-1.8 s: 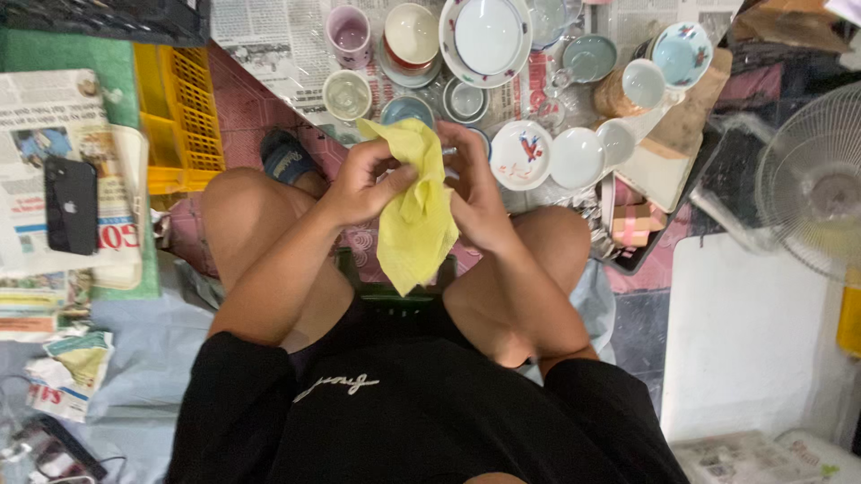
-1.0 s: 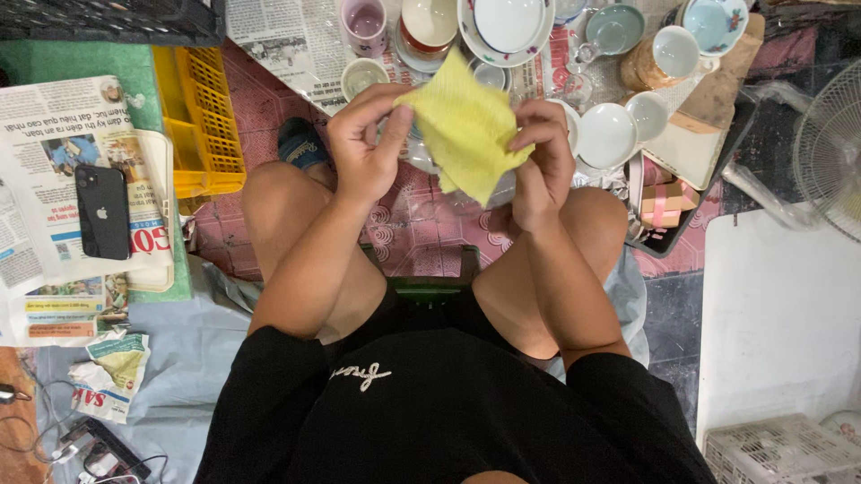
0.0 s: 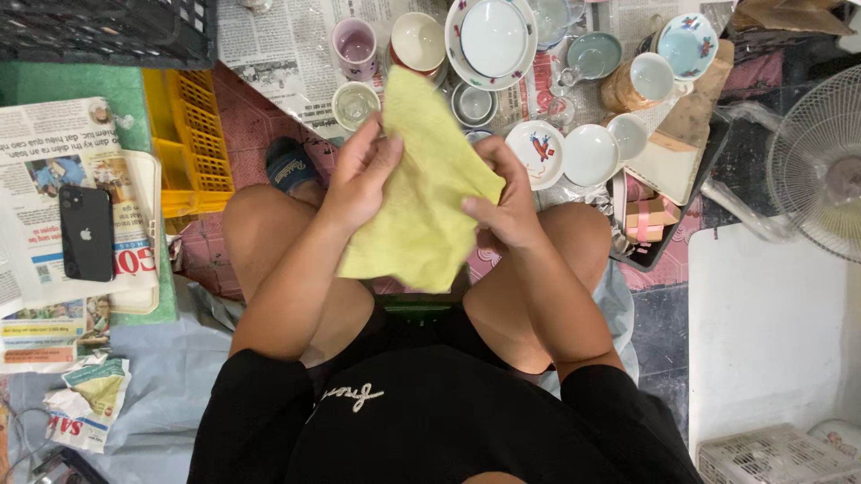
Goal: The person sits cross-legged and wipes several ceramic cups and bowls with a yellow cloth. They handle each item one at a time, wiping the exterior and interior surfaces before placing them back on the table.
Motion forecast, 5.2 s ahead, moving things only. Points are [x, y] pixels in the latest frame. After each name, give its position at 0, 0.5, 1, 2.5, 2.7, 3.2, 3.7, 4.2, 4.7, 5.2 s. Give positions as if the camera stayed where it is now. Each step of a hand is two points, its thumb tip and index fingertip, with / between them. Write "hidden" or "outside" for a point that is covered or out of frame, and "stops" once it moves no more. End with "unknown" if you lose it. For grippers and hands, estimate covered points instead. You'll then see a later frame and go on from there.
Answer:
yellow cloth: [421, 188] [394, 197] [424, 174] [406, 257] [410, 232] [402, 216] [413, 212] [454, 174] [471, 159] [507, 117]
pink ceramic cup with blue characters: [355, 47] [355, 47] [355, 47] [357, 29] [359, 28] [361, 35] outside [419, 155] [404, 184] [372, 180]
left hand: [396, 145]/[404, 115] [328, 101]/[347, 77] [334, 148]/[376, 107] [366, 21]/outside [371, 62]/outside [365, 68]/outside [340, 18]/outside [383, 183]/[419, 121] [389, 202]/[416, 160] [352, 191]/[394, 148]
right hand: [462, 200]/[469, 163] [448, 207]/[441, 149] [520, 154]/[553, 138] [419, 234]/[424, 179] [429, 216]/[440, 158] [432, 204]/[445, 156] [436, 198]/[448, 156] [455, 162]/[481, 117] [472, 159]/[519, 109] [472, 159]/[489, 126]

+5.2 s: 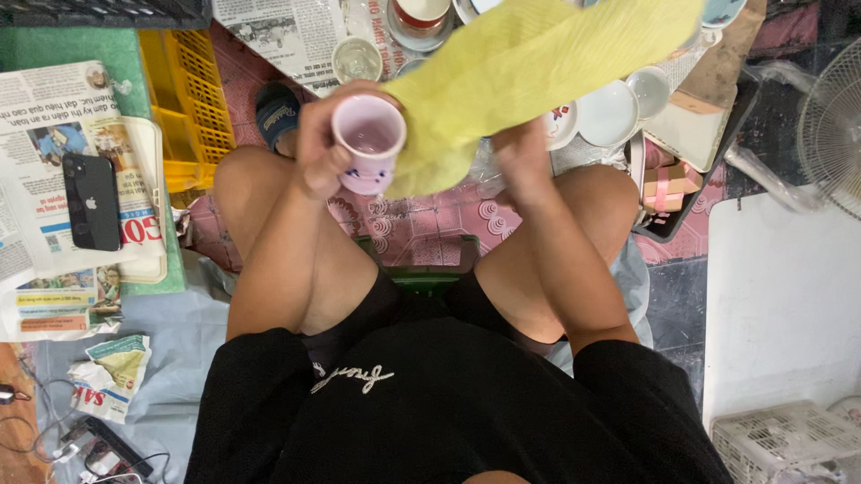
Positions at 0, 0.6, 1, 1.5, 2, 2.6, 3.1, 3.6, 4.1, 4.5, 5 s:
yellow cloth: [518, 74] [425, 84] [530, 65] [394, 105] [392, 109] [419, 87] [481, 51] [473, 55] [485, 61] [470, 47] [479, 68]
pink ceramic cup with blue characters: [369, 141] [384, 155] [385, 177] [404, 178] [393, 171] [392, 169] [426, 133] [429, 130] stops
left hand: [348, 154]/[394, 109] [365, 148]/[398, 115] [347, 180]/[426, 160] [416, 162]/[430, 135] [390, 115]/[421, 119] [384, 102]/[425, 126] [383, 125]/[429, 123] [404, 136]/[425, 110] [422, 170]/[430, 93] [415, 156]/[429, 85] [400, 131]/[423, 103]
right hand: [480, 122]/[498, 85] [517, 93]/[510, 69] [577, 62]/[583, 53] [467, 222]/[463, 182] [433, 212]/[416, 190] [413, 197]/[412, 183] [433, 166]/[441, 151] [432, 168]/[440, 145] [438, 166]/[444, 140] [440, 159]/[445, 138] [435, 165]/[442, 139]

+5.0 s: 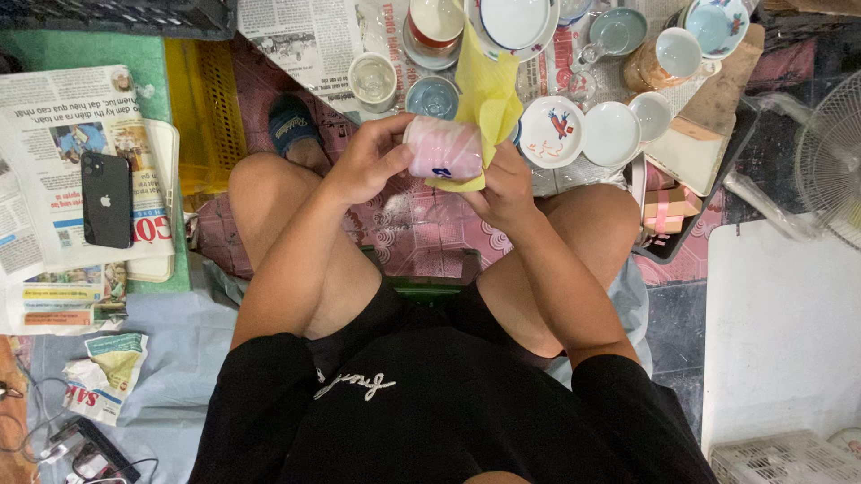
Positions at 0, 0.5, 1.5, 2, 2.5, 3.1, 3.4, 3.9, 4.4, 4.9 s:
yellow cloth: [488, 97] [490, 104] [436, 110] [415, 140] [424, 150] [447, 107] [472, 96] [417, 127] [412, 222] [444, 201]
pink ceramic cup with blue characters: [444, 149] [450, 149] [383, 124] [349, 158] [360, 158] [329, 138] [349, 113] [395, 130] [441, 147] [446, 144]
left hand: [412, 152]/[433, 127] [428, 181]/[440, 112] [332, 106]/[401, 110] [326, 108]/[379, 101] [328, 109]/[385, 117] [291, 100]/[349, 99] [288, 102]/[343, 83] [370, 104]/[424, 98] [404, 151]/[434, 126] [443, 183]/[443, 114]
right hand: [443, 185]/[452, 161] [449, 180]/[456, 159] [484, 180]/[484, 173] [463, 166]/[455, 158] [462, 156]/[480, 108] [526, 117]/[517, 122] [579, 117]/[555, 121] [462, 174]/[489, 137] [452, 185]/[445, 172] [485, 145]/[465, 152]

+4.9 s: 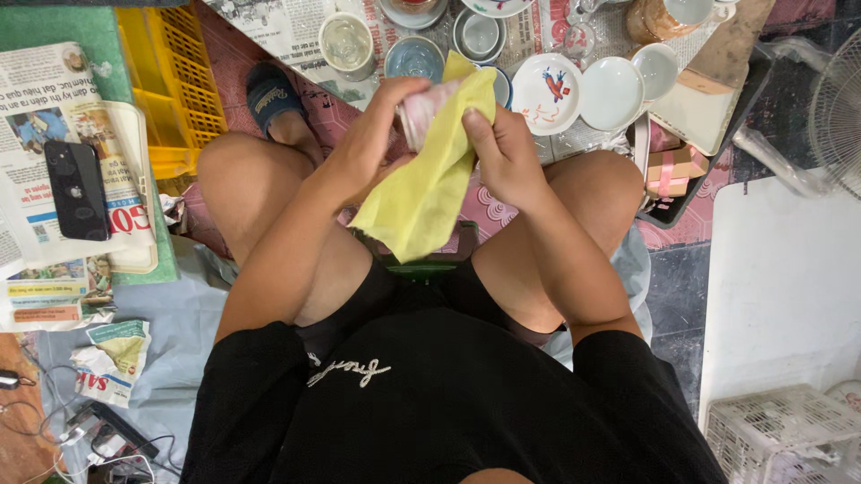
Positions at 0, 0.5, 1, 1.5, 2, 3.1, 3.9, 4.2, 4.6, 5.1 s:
yellow cloth: [430, 177] [434, 129] [424, 147] [412, 155] [438, 160] [542, 168] [508, 196] [512, 188] [509, 166] [510, 152]
pink ceramic cup with blue characters: [428, 114] [464, 80] [454, 96] [434, 110] [442, 105] [524, 139] [488, 150] [502, 144] [505, 137] [503, 97]
left hand: [427, 158]/[421, 81] [413, 135]/[397, 58] [396, 106]/[408, 78] [396, 116]/[411, 85] [420, 148]/[408, 64] [478, 165]/[488, 135] [462, 131]/[478, 136] [478, 144]/[493, 122] [498, 173]/[508, 105] [508, 128]/[512, 79]
right hand: [471, 113]/[451, 122] [513, 111]/[484, 111] [483, 135]/[468, 125] [457, 142]/[457, 136] [486, 140]/[461, 127] [573, 175]/[564, 170] [513, 178]/[522, 171] [521, 172]/[530, 165] [534, 168]/[525, 156] [521, 153]/[530, 135]

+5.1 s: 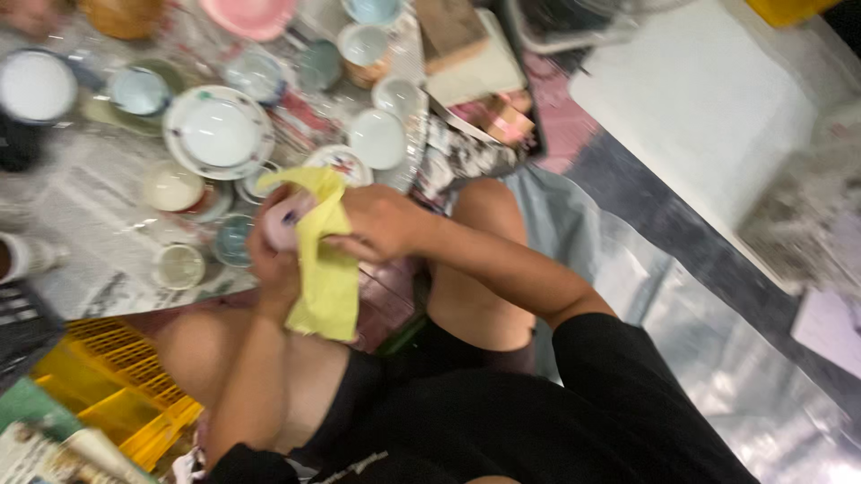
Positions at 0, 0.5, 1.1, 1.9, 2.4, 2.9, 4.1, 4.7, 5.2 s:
yellow cloth: [323, 253] [349, 231] [369, 210] [359, 219] [359, 207] [351, 225] [333, 208] [339, 203] [348, 195]
pink ceramic cup with blue characters: [287, 219] [324, 208] [334, 207] [336, 204] [329, 197] [326, 205] [315, 203] stops
left hand: [311, 234]/[296, 189] [314, 222]/[317, 182] [362, 226]/[308, 179] [335, 229]/[328, 186] [354, 224]/[308, 181] [318, 221]/[325, 189] [290, 212]/[332, 192] [339, 212]/[307, 177] [350, 221]/[290, 181]
right hand: [333, 245]/[325, 229] [351, 209]/[349, 201] [371, 186]/[368, 186] [365, 188]/[365, 184] [369, 185]/[368, 190] [361, 190]/[359, 198] [344, 201]/[342, 199] [352, 196]/[349, 198] [352, 200]/[342, 183]

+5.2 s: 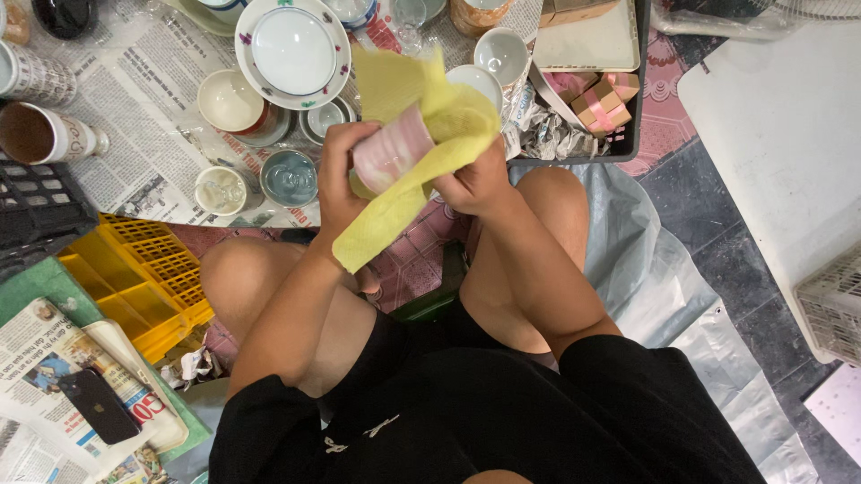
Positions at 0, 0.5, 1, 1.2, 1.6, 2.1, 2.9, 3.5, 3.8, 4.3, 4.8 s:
yellow cloth: [428, 155] [416, 191] [410, 187] [396, 216] [395, 227] [394, 172] [378, 174] [401, 155] [385, 165] [429, 164] [401, 169]
pink ceramic cup with blue characters: [391, 151] [395, 181] [389, 183] [388, 175] [385, 158] [382, 136] [367, 131] [372, 140] [359, 149] [399, 128] [384, 140]
left hand: [424, 184]/[372, 126] [367, 184]/[394, 149] [364, 192]/[390, 151] [365, 193]/[380, 151] [368, 191]/[363, 146] [388, 162]/[367, 115] [335, 145]/[364, 110] [380, 165]/[357, 111] [392, 172]/[337, 138] [340, 170]/[363, 168] [346, 173]/[373, 162]
right hand: [430, 160]/[425, 140] [412, 222]/[393, 127] [430, 213]/[403, 130] [398, 211]/[385, 147] [393, 177]/[392, 152] [409, 152]/[442, 93] [397, 182]/[400, 148] [406, 170]/[408, 161] [402, 180]/[408, 164] [451, 141]/[449, 132] [399, 150]/[405, 140]

